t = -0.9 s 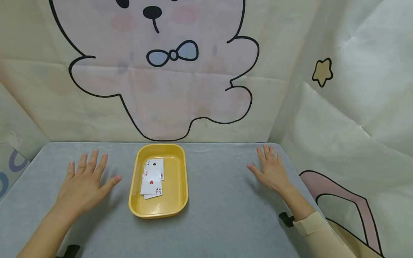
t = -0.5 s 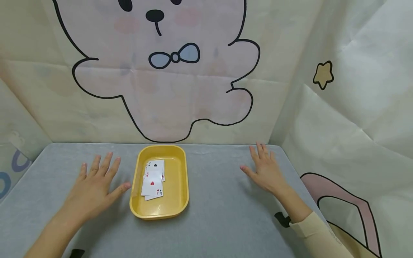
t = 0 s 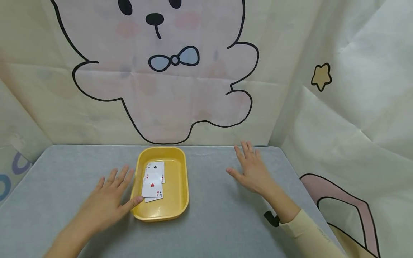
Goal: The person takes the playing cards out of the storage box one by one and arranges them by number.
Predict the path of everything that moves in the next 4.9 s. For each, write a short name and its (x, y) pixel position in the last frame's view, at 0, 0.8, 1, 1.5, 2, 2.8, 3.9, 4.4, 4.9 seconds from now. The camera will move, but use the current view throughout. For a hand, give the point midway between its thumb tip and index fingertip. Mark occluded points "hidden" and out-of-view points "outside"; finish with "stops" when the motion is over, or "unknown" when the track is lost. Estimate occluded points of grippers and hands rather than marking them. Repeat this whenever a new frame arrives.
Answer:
ace of hearts playing card: (152, 186) (152, 186) (152, 186) (152, 186) (152, 186) (152, 185) (151, 183) (154, 179) (157, 174)
left hand: (139, 184) (146, 195) stops
right hand: (235, 158) (208, 163) (201, 163) (176, 166) (155, 171) (148, 184) (148, 184) (151, 180) (154, 175)

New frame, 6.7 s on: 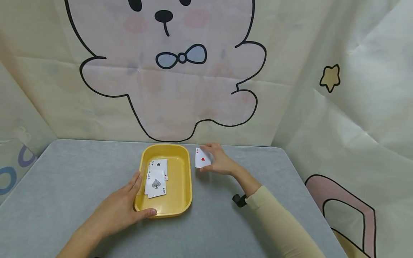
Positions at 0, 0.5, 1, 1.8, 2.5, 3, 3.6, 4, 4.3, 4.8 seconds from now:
ace of hearts playing card: (203, 159) (205, 163) (207, 167) stops
right hand: (202, 159) (205, 163) (206, 168) (206, 169) (201, 153) (188, 156) (169, 164) (157, 171) (152, 178) (150, 184)

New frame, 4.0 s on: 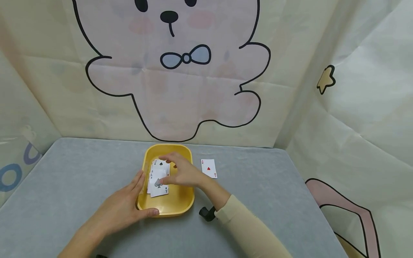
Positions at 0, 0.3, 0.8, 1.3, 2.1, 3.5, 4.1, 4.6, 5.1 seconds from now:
ace of spades playing card: (158, 183) (158, 183) (158, 183) (158, 183) (158, 183) (165, 175) (179, 169) (193, 164) (207, 163)
right hand: (160, 171) (155, 177) (153, 183) (153, 186) (154, 186) (160, 177) (175, 171) (189, 165) (203, 164)

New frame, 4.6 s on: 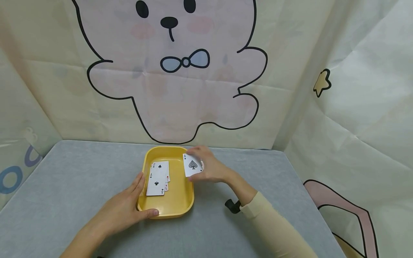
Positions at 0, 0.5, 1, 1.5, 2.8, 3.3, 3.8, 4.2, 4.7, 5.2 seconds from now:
ace of spades playing card: (193, 165) (206, 164) (215, 163) (223, 164) (223, 169) stops
right hand: (189, 167) (202, 165) (213, 164) (222, 166) (223, 171) (222, 160) (210, 151) (198, 153) (177, 161) (162, 168)

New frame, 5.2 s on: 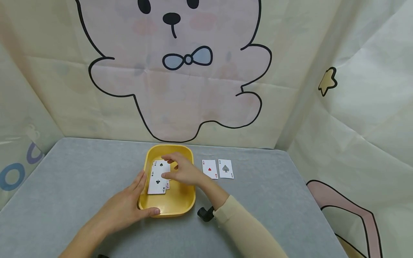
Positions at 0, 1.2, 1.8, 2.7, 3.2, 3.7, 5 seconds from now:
ace of clubs playing card: (158, 181) (158, 180) (159, 181) (162, 175) (170, 172) (178, 169) (212, 165)
right hand: (163, 167) (155, 182) (156, 184) (159, 177) (166, 173) (175, 171) (210, 166)

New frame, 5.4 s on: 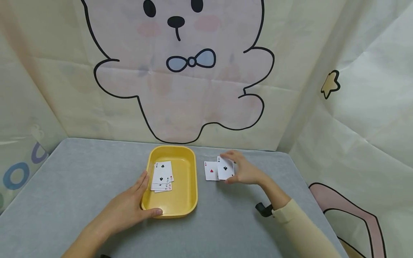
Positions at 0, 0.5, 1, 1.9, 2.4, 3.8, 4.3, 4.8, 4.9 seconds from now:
ace of clubs playing card: (225, 168) (237, 167) (243, 168) stops
right hand: (225, 169) (237, 167) (245, 169) (245, 171) (246, 167) (217, 155) (203, 155) (189, 156) (185, 156)

